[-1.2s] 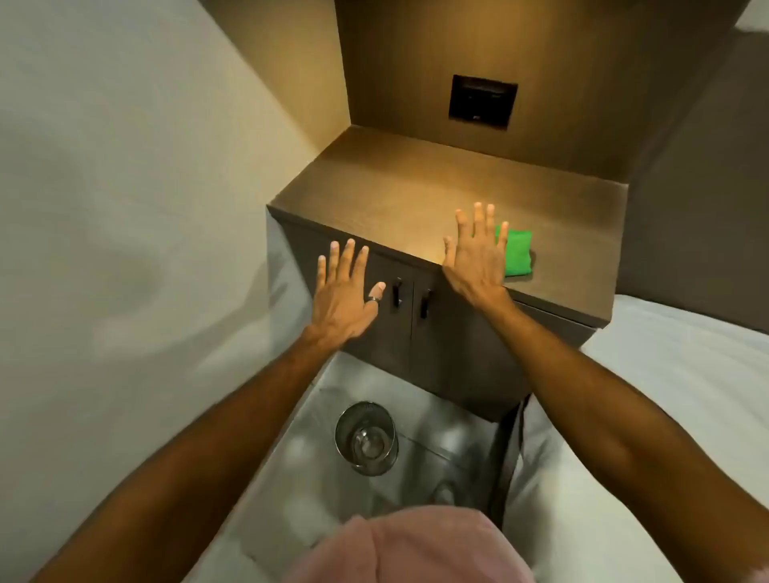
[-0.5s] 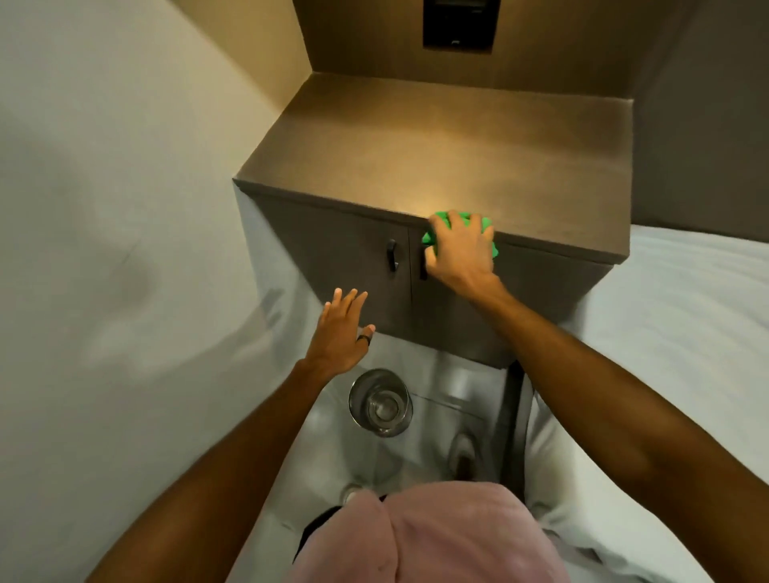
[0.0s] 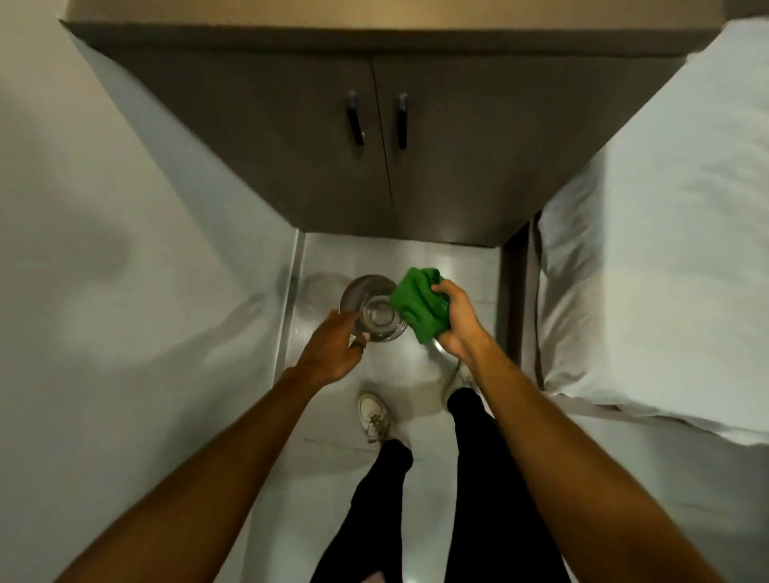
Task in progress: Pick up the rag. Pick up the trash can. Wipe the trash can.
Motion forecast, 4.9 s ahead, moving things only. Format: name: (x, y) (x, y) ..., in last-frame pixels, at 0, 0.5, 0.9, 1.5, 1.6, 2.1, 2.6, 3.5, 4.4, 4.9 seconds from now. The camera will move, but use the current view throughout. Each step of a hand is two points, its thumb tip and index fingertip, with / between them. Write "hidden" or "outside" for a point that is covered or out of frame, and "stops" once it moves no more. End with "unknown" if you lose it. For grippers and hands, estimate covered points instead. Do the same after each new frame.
green rag: (419, 304) (435, 327) (439, 339) (377, 291) (389, 288) (370, 293) (422, 295) (366, 305) (420, 306) (390, 315)
perforated steel trash can: (374, 308) (377, 309) (392, 306) (384, 298) (381, 301) (380, 305) (375, 307) (380, 309) (380, 316) (378, 323)
left hand: (366, 337)/(364, 312) (412, 329)/(404, 317) (385, 320)/(382, 313) (365, 302)/(362, 285) (369, 309)/(358, 285) (371, 323)/(369, 299) (367, 317)/(346, 300) (363, 309)/(355, 300) (379, 340)/(361, 314) (368, 355)/(363, 343)
right hand: (432, 291)/(417, 288) (441, 320)/(437, 317) (437, 337)/(438, 328) (364, 300)/(365, 280) (380, 294)/(384, 276) (363, 295)/(360, 281) (420, 298)/(422, 285) (353, 308)/(346, 300) (419, 295)/(421, 289) (379, 318)/(379, 307)

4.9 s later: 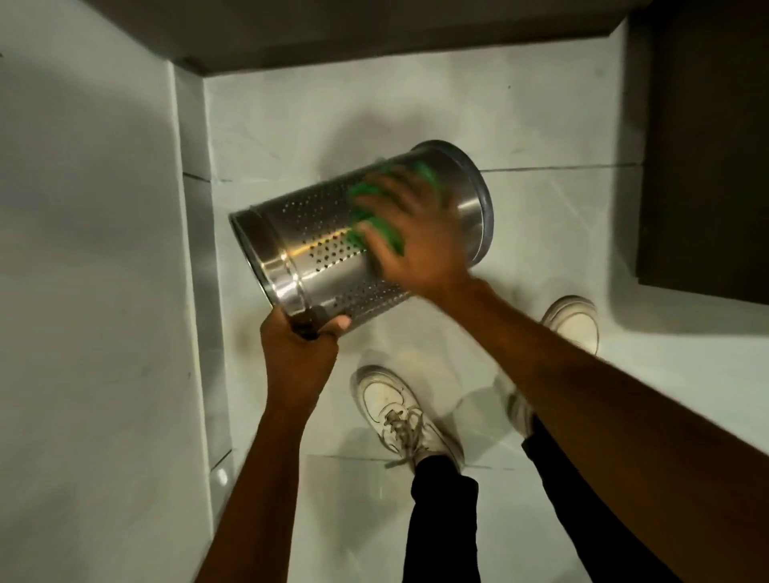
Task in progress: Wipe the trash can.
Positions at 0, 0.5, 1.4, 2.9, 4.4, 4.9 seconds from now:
green rag: (392, 209) (301, 225) (423, 230) (490, 234) (510, 245) (467, 212)
perforated steel trash can: (363, 237) (367, 240) (390, 263) (385, 295) (416, 283) (407, 280)
left hand: (350, 321)/(331, 297) (361, 301)/(355, 261) (368, 355)/(361, 329) (345, 344)/(341, 319) (367, 357)/(362, 328) (373, 343)/(352, 312)
right hand: (363, 223)/(361, 194) (258, 254)/(253, 224) (395, 246)/(393, 218) (472, 232)/(478, 206) (480, 235)/(490, 225) (439, 208)/(454, 194)

